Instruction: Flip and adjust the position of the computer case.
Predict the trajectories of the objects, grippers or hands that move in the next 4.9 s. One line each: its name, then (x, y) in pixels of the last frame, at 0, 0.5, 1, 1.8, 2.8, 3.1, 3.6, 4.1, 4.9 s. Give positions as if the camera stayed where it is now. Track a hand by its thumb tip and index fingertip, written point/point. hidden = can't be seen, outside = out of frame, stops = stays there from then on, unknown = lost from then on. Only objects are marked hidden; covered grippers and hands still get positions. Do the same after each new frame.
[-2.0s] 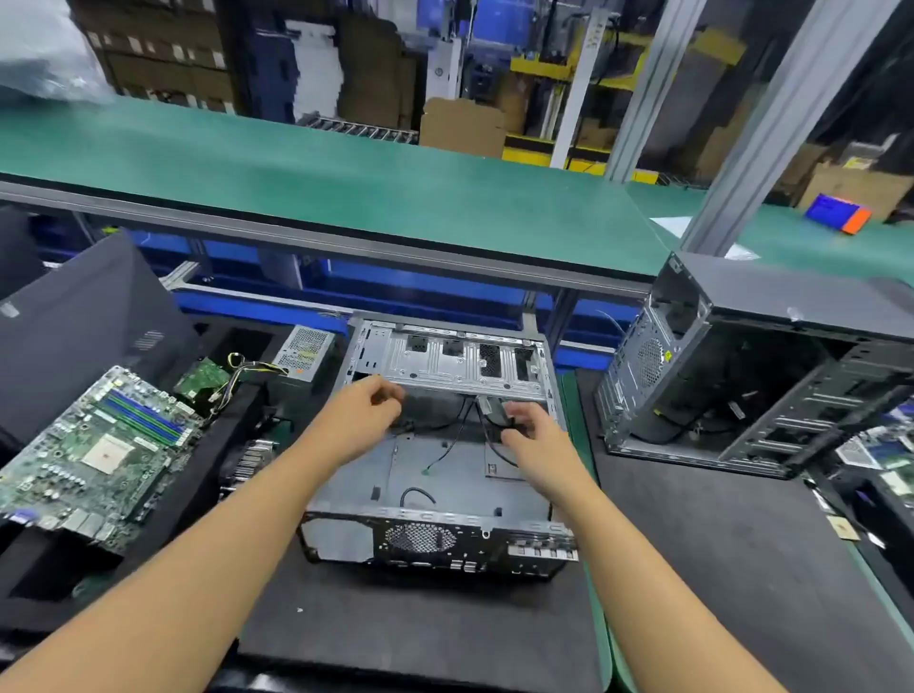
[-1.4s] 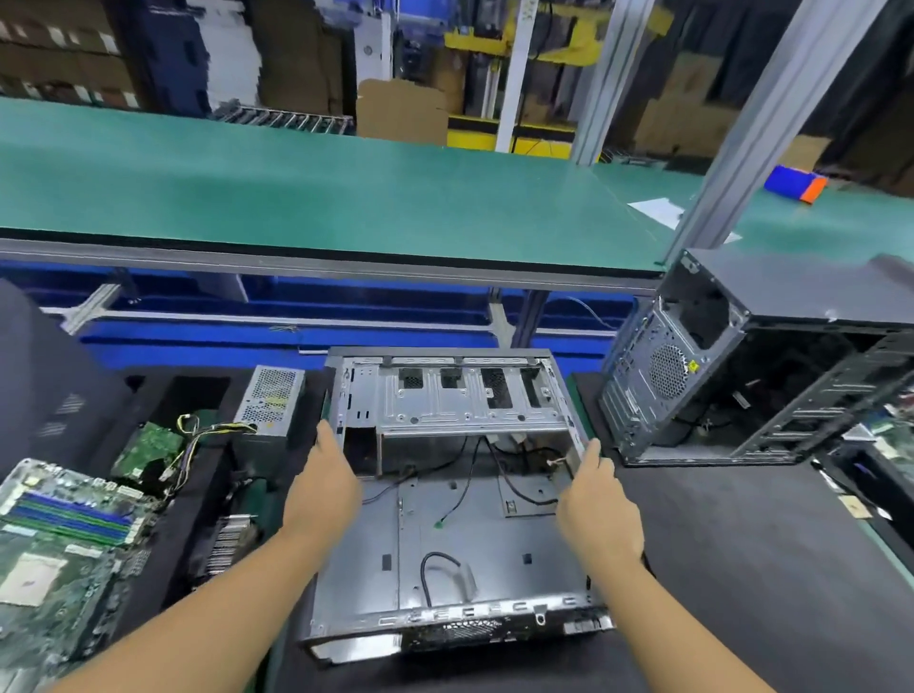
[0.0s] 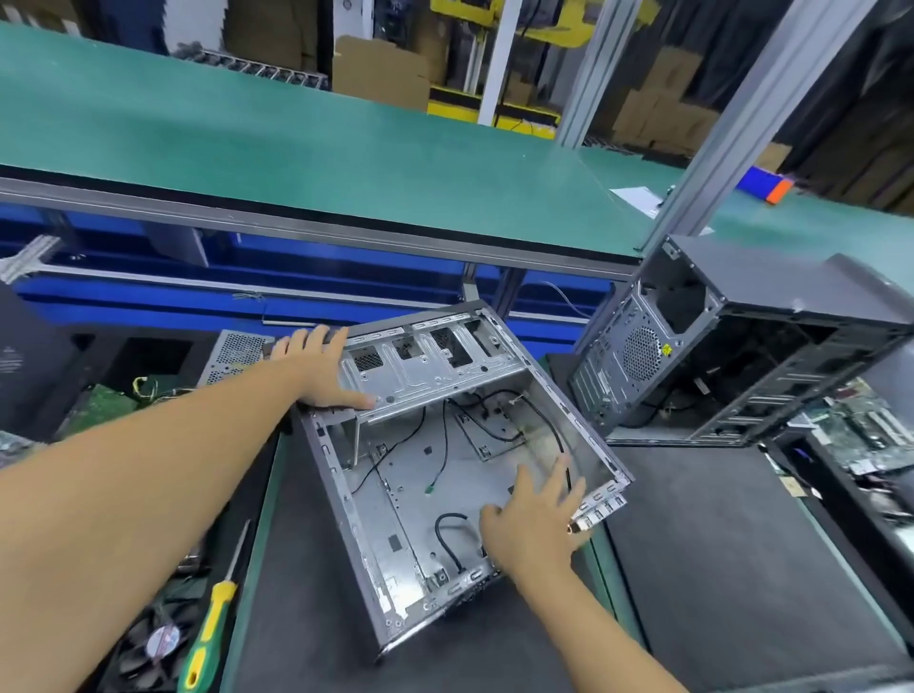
open metal computer case: (450, 464) (438, 461) (439, 465) (438, 456) (471, 451) (464, 440) (455, 449) (435, 438) (445, 427)
left hand: (382, 401)/(343, 324) (370, 406)/(322, 331) (339, 421)/(291, 393) (325, 405)/(293, 398) (380, 340)/(350, 319) (377, 344)/(356, 353) (377, 341)/(356, 348) (320, 401)/(292, 419) (334, 388)/(320, 391)
right hand: (499, 509)/(519, 468) (515, 503)/(500, 469) (575, 448)/(598, 404) (576, 440)/(573, 419) (545, 471)/(600, 434) (531, 479)/(572, 445) (537, 491)/(557, 451) (551, 425)/(524, 385) (551, 418)/(557, 417)

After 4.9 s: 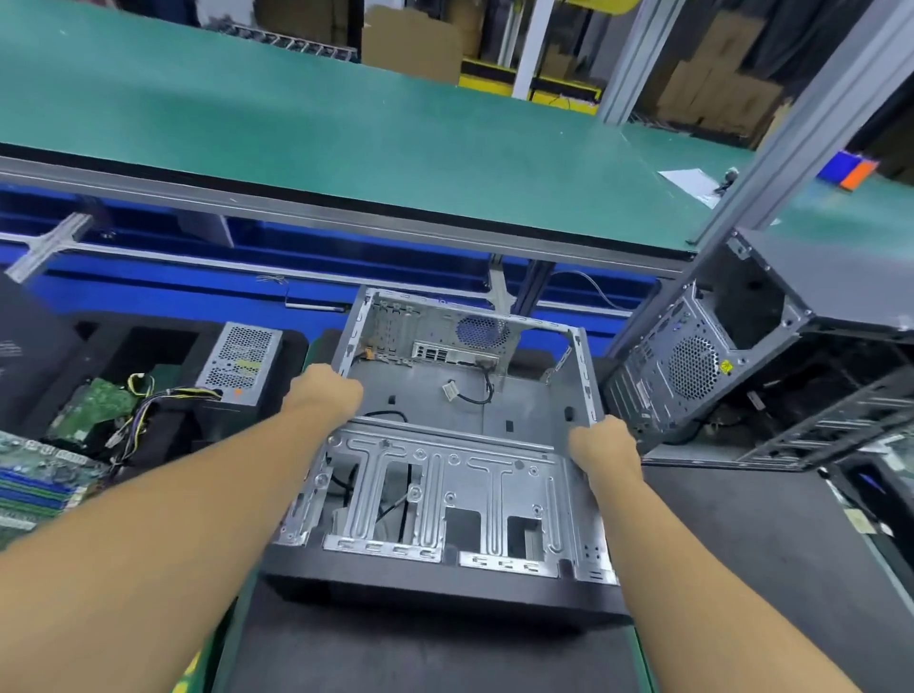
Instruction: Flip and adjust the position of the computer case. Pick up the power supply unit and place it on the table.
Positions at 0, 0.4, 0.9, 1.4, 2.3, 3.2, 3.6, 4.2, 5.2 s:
open metal computer case: (460, 450) (459, 454) (487, 297) (474, 353) (476, 318) (473, 308) stops
left hand: (339, 393)/(326, 394) (333, 383)/(318, 382) (316, 292)/(313, 227) (311, 399)/(307, 379) (327, 380)/(323, 397) (267, 480)/(245, 470) (237, 627)/(237, 555) (235, 458)/(197, 410) (266, 378)/(186, 341)
right hand: (582, 437)/(589, 435) (582, 428)/(583, 423) (616, 359)/(632, 309) (586, 453)/(583, 432) (570, 435)/(576, 439) (531, 519)/(547, 504) (366, 674)/(378, 523) (411, 595)/(380, 520) (384, 674)/(386, 521)

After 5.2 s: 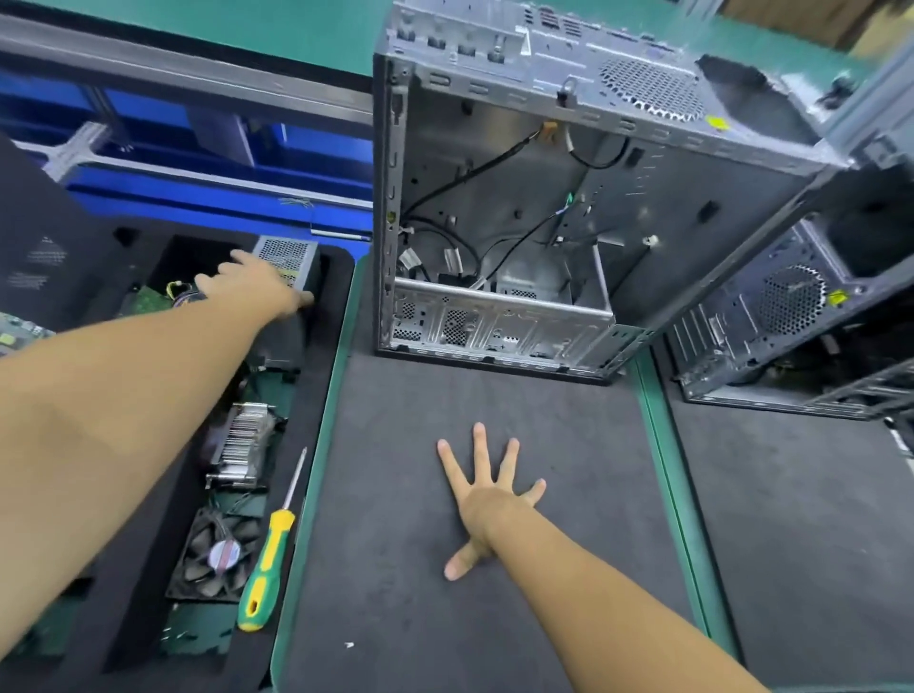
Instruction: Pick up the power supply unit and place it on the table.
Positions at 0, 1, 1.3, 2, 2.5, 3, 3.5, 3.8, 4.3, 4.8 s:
gray power supply unit: (284, 279) (252, 276) (267, 319) (510, 443) (555, 504) (563, 486) (638, 466) (529, 497) (491, 502) (498, 500)
left hand: (317, 296)/(232, 252) (225, 210)/(213, 244) (223, 259)/(218, 302) (492, 437)/(472, 439) (526, 480)/(525, 491) (558, 455)/(504, 432) (590, 379)/(616, 401) (495, 445)/(524, 478) (466, 411)/(455, 398) (475, 434)/(473, 415)
right hand: (446, 582)/(444, 443) (449, 521)/(450, 442) (429, 476)/(440, 445) (560, 400)/(523, 414) (592, 479)/(588, 460) (580, 446)/(604, 414) (634, 369)/(633, 396) (553, 500)/(548, 430) (534, 440)/(530, 407) (527, 453)/(517, 418)

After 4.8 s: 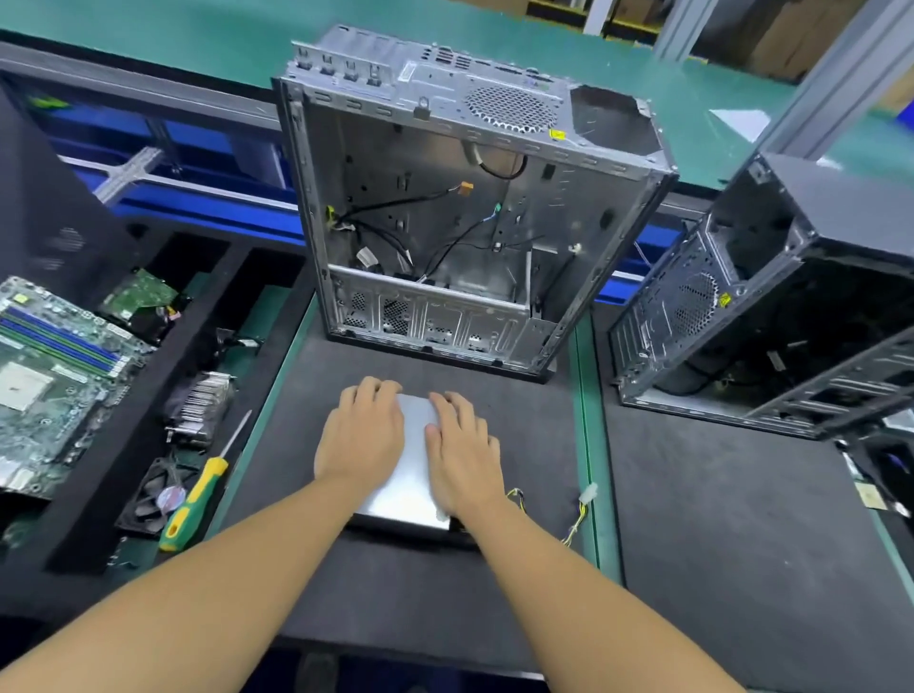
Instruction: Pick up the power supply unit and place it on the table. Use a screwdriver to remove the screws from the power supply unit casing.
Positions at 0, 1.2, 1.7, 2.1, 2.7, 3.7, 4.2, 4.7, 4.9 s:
gray power supply unit: (408, 467) (445, 489) (436, 477) (429, 472) (429, 472) (442, 485) (414, 490) (398, 490) (398, 492)
green and yellow screwdriver: (201, 492) (201, 492) (201, 492) (201, 492) (232, 385) (555, 406) (541, 359) (508, 377) (518, 382)
left hand: (390, 404)/(395, 390) (430, 436)/(426, 420) (427, 417)/(426, 401) (243, 440)/(209, 410) (266, 390)/(261, 393) (468, 423)/(468, 397) (433, 432)/(426, 426) (450, 440)/(457, 431) (455, 437)/(458, 431)
right hand: (433, 424)/(434, 395) (458, 450)/(478, 419) (453, 435)/(473, 412) (450, 437)/(459, 395) (455, 453)/(474, 403) (557, 365)/(571, 371) (580, 298)/(544, 342) (536, 320)/(511, 365) (549, 327)/(522, 369)

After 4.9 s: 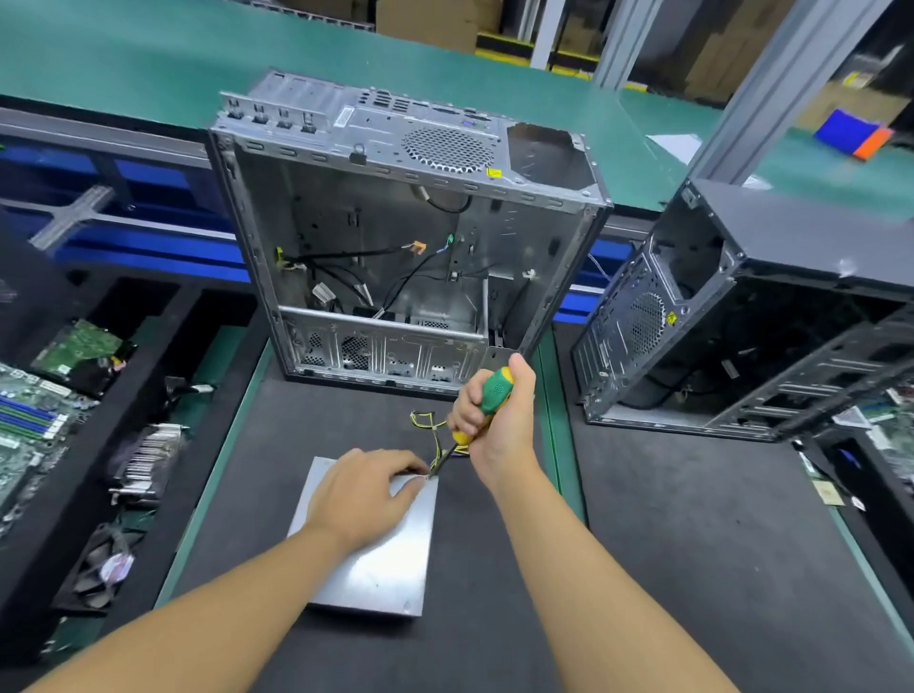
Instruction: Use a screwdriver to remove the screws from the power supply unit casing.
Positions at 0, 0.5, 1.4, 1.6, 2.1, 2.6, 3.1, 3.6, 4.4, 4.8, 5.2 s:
gray power supply unit: (366, 537) (363, 537) (368, 536) (369, 536) (369, 535) (372, 537) (373, 533) (373, 538) (379, 542) stops
green and yellow screwdriver: (474, 419) (487, 416) (473, 432) (410, 440) (421, 433) (400, 456) (377, 468) (385, 451) (407, 423) (341, 418) (373, 424)
left hand: (419, 476)/(423, 469) (428, 491)/(429, 475) (423, 475)/(424, 472) (430, 490)/(419, 478) (430, 479)/(419, 476) (414, 487)/(421, 474) (444, 488)/(410, 479) (439, 483)/(407, 476) (421, 475)/(421, 473) (426, 484)/(425, 472) (435, 484)/(414, 476)
right hand: (504, 358)/(480, 403) (531, 365)/(497, 398) (530, 377)/(493, 410) (435, 386)/(420, 429) (449, 378)/(450, 416) (429, 394)/(447, 398) (409, 390)/(432, 388) (429, 412)/(457, 398) (462, 397)/(488, 401) (408, 406)/(420, 397) (430, 397)/(463, 406)

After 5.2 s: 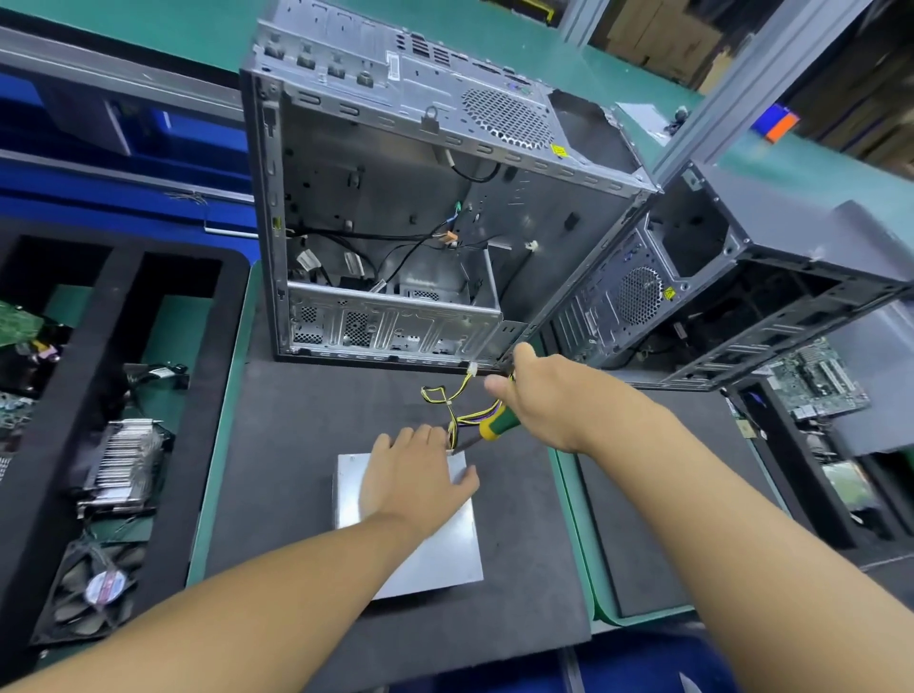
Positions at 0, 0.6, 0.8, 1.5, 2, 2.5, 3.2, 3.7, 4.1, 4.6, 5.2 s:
right hand: (489, 383)/(524, 390) (497, 407)/(496, 389) (470, 395)/(504, 387) (494, 407)/(491, 392) (476, 408)/(492, 384) (479, 370)/(520, 367) (478, 407)/(498, 388) (477, 372)/(518, 382) (485, 371)/(523, 385) (492, 384)/(520, 395) (480, 417)/(499, 401)

